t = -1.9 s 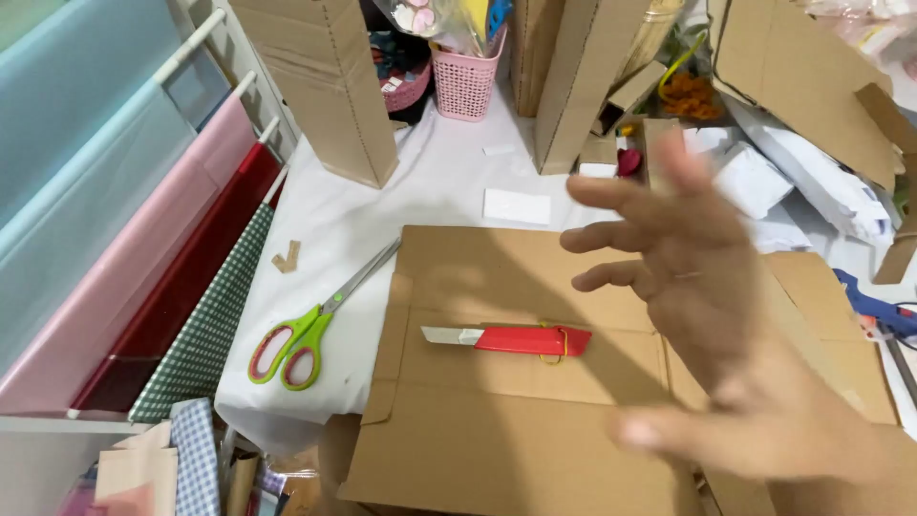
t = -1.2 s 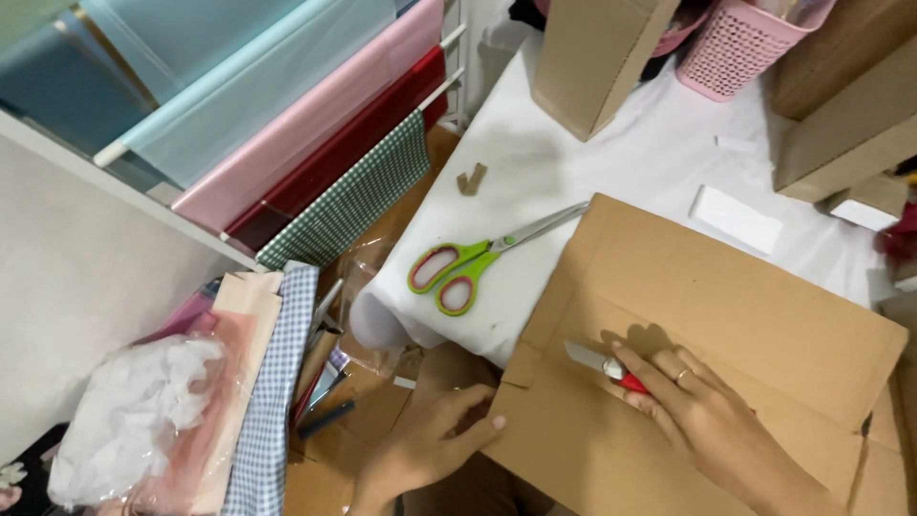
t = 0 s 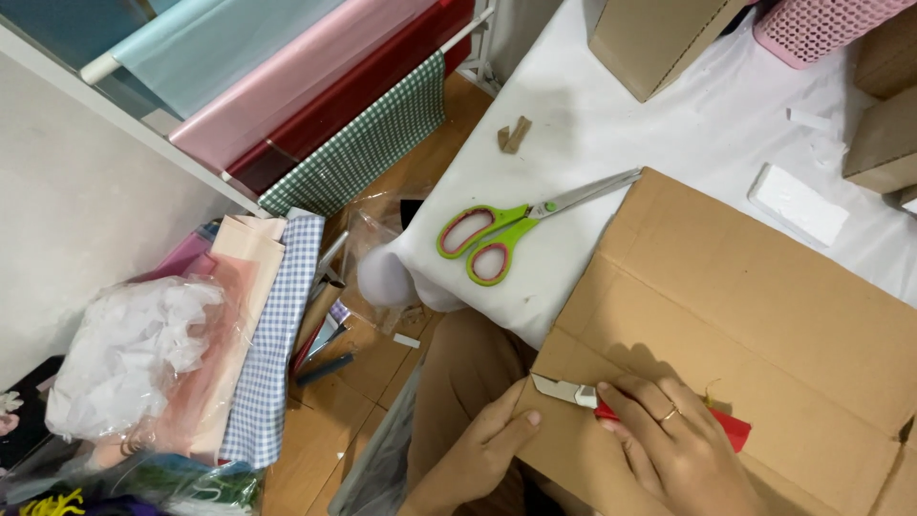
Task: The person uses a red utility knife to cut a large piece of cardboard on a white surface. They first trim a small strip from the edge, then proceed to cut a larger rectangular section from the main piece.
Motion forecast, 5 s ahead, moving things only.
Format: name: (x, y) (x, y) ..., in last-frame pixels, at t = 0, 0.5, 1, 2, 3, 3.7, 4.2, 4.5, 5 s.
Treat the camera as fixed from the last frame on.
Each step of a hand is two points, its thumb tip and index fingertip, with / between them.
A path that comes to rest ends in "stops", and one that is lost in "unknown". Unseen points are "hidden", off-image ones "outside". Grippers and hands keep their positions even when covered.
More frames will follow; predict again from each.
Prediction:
red utility knife: (639, 409) (631, 404) (631, 401) (661, 410) (659, 403) (769, 406) (756, 396) (755, 400) (760, 402)
left hand: (540, 411)/(563, 376) (537, 414)/(560, 381) (536, 414)/(562, 392) (545, 419)/(565, 384) (552, 415)/(537, 349) outside/(690, 480) (710, 488)/(694, 462) (715, 497)/(704, 483) (724, 507)/(711, 499)
right hand: (612, 420)/(603, 385) (601, 409)/(598, 383) (603, 405)/(594, 382) (631, 414)/(622, 386) (658, 400)/(645, 395) (771, 425)/(764, 370) (745, 444)/(760, 473) (737, 466)/(771, 455) (762, 465)/(789, 450)

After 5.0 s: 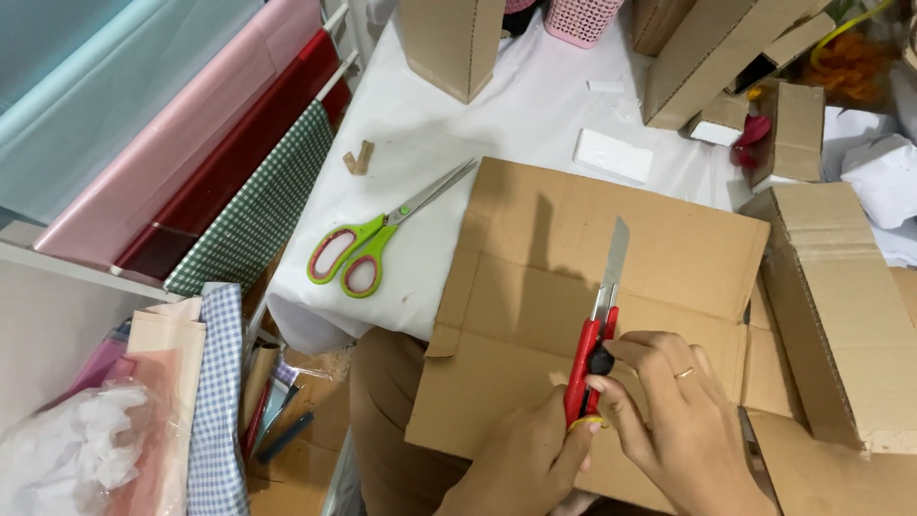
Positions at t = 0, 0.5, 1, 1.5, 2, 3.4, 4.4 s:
red utility knife: (596, 327) (611, 332) (617, 336) (597, 371) (579, 387) (568, 350) (555, 342)
left hand: (590, 426)/(589, 424) (603, 428)/(568, 384) (609, 439)/(590, 427) (448, 361)/(446, 332) (438, 342)/(444, 336) (448, 331)/(450, 290) (431, 299)/(456, 279)
right hand: (598, 378)/(616, 358) (614, 353)/(634, 389) (600, 376)/(579, 363) (576, 384)/(570, 346) (564, 402)/(559, 363) (535, 360)/(541, 313) (518, 357)/(538, 333)

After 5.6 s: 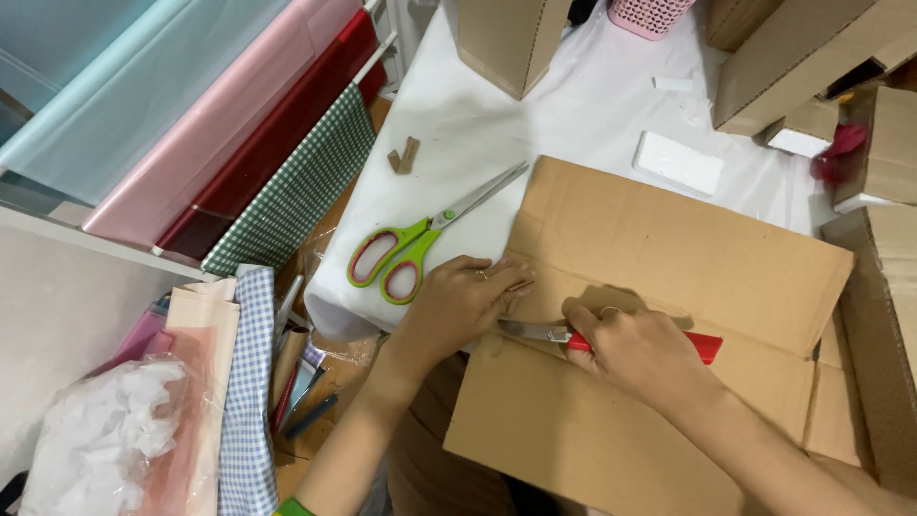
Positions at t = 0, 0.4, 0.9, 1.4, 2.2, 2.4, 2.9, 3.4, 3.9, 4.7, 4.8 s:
long cardboard strip: (516, 269) (536, 253) (522, 261) (528, 277) (531, 240) (537, 247) (547, 213) (558, 215) (540, 200) (498, 153) (478, 142)
left hand: (521, 285)/(528, 274) (535, 256)/(556, 239) (542, 280)/(543, 244) (512, 270)/(528, 265) (528, 262)/(527, 234) (517, 248)/(534, 243) (521, 225)/(536, 216) (532, 256)/(535, 227) (529, 224)/(519, 240) (511, 194)/(505, 200) (503, 181)/(498, 194)

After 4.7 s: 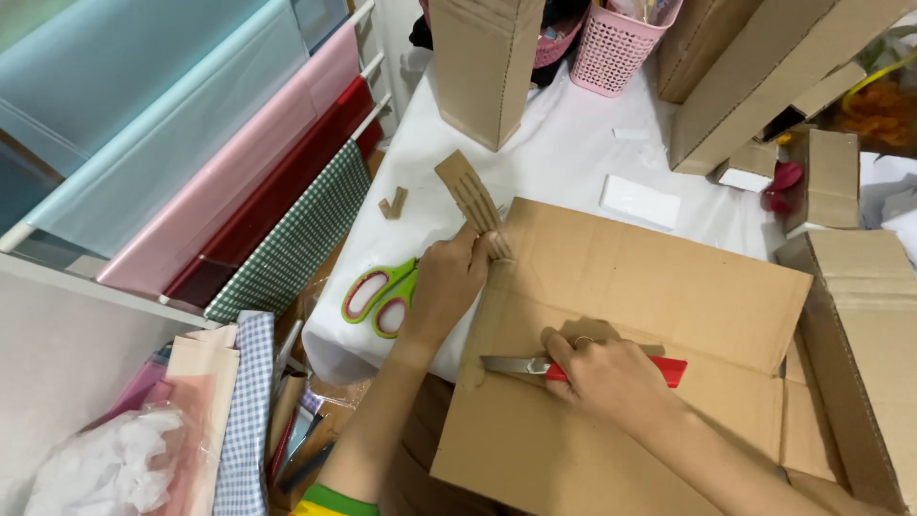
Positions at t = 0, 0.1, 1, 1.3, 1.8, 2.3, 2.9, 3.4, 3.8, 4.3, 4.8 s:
red utility knife: (582, 370) (582, 369) (583, 370) (582, 368) (585, 371) (582, 359) (578, 360) (582, 381) (595, 412) (582, 402) (583, 397)
long cardboard strip: (473, 201) (453, 192) (407, 198) (410, 190) (322, 193) (292, 490) (325, 446) (352, 412) stops
small V-shaped cardboard scrap: (393, 205) (393, 205) (381, 214) (388, 215) (301, 208) hidden hidden hidden hidden hidden hidden
left hand: (486, 236)/(482, 242) (477, 224)/(474, 236) (400, 222)/(381, 192) (399, 218)/(387, 211) (323, 231)/(311, 238) (279, 489)/(276, 499) (256, 419)/(254, 404) (431, 381)/(411, 424) (447, 388)/(431, 384) (447, 369)/(458, 384) (490, 382)/(464, 381)
right hand: (556, 373)/(564, 350) (555, 374)/(563, 351) (557, 371)/(564, 349) (556, 372)/(566, 351) (558, 374)/(563, 342) (569, 362)/(568, 337) (566, 353)/(568, 340) (556, 390)/(585, 384) (575, 431)/(594, 408) (561, 417)/(589, 401) (560, 415)/(584, 395)

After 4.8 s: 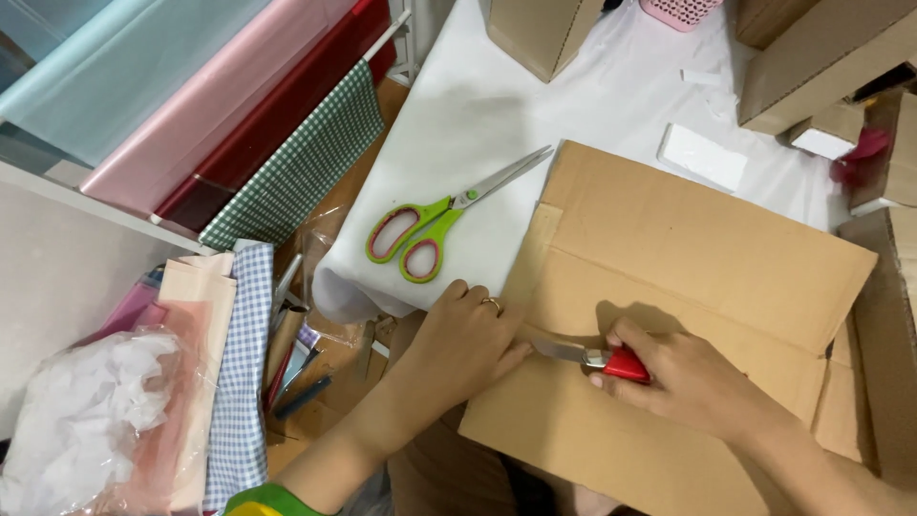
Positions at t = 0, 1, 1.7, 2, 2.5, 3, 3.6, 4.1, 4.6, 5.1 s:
red utility knife: (623, 364) (634, 343) (630, 351) (632, 360) stops
left hand: (525, 341)/(496, 336) (503, 342)/(498, 335) (505, 334)/(486, 326) (513, 333)/(495, 333) (518, 331)/(494, 329) (524, 328)/(495, 328) (529, 322)/(494, 322) (516, 301)/(494, 303) (517, 323)/(499, 311) (531, 278)/(529, 278)
right hand: (597, 380)/(623, 362) (605, 350)/(643, 363) (602, 364)/(637, 369) (596, 377)/(616, 365) (588, 378)/(600, 338) (584, 377)/(607, 353) (576, 377)/(608, 349) (582, 377)/(598, 325) (576, 371)/(603, 334) (575, 370)/(600, 335)

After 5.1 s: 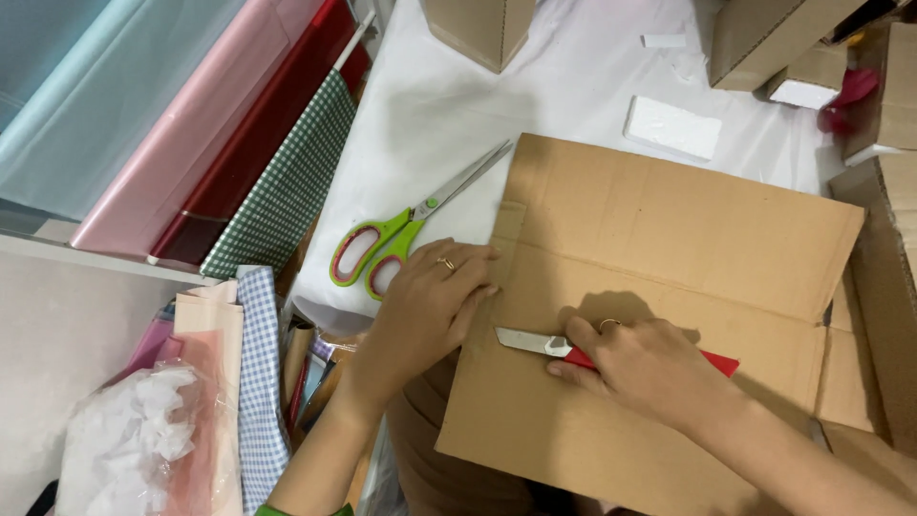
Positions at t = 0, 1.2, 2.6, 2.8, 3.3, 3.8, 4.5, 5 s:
short cardboard strip: (484, 294) (483, 289) (424, 374) stops
left hand: (487, 285)/(485, 285) (486, 289)/(482, 283) (487, 267)/(486, 269) (490, 265)/(478, 271) (502, 258)/(489, 257) (498, 256)/(489, 260) (492, 251)/(465, 263) (486, 244)/(454, 255)

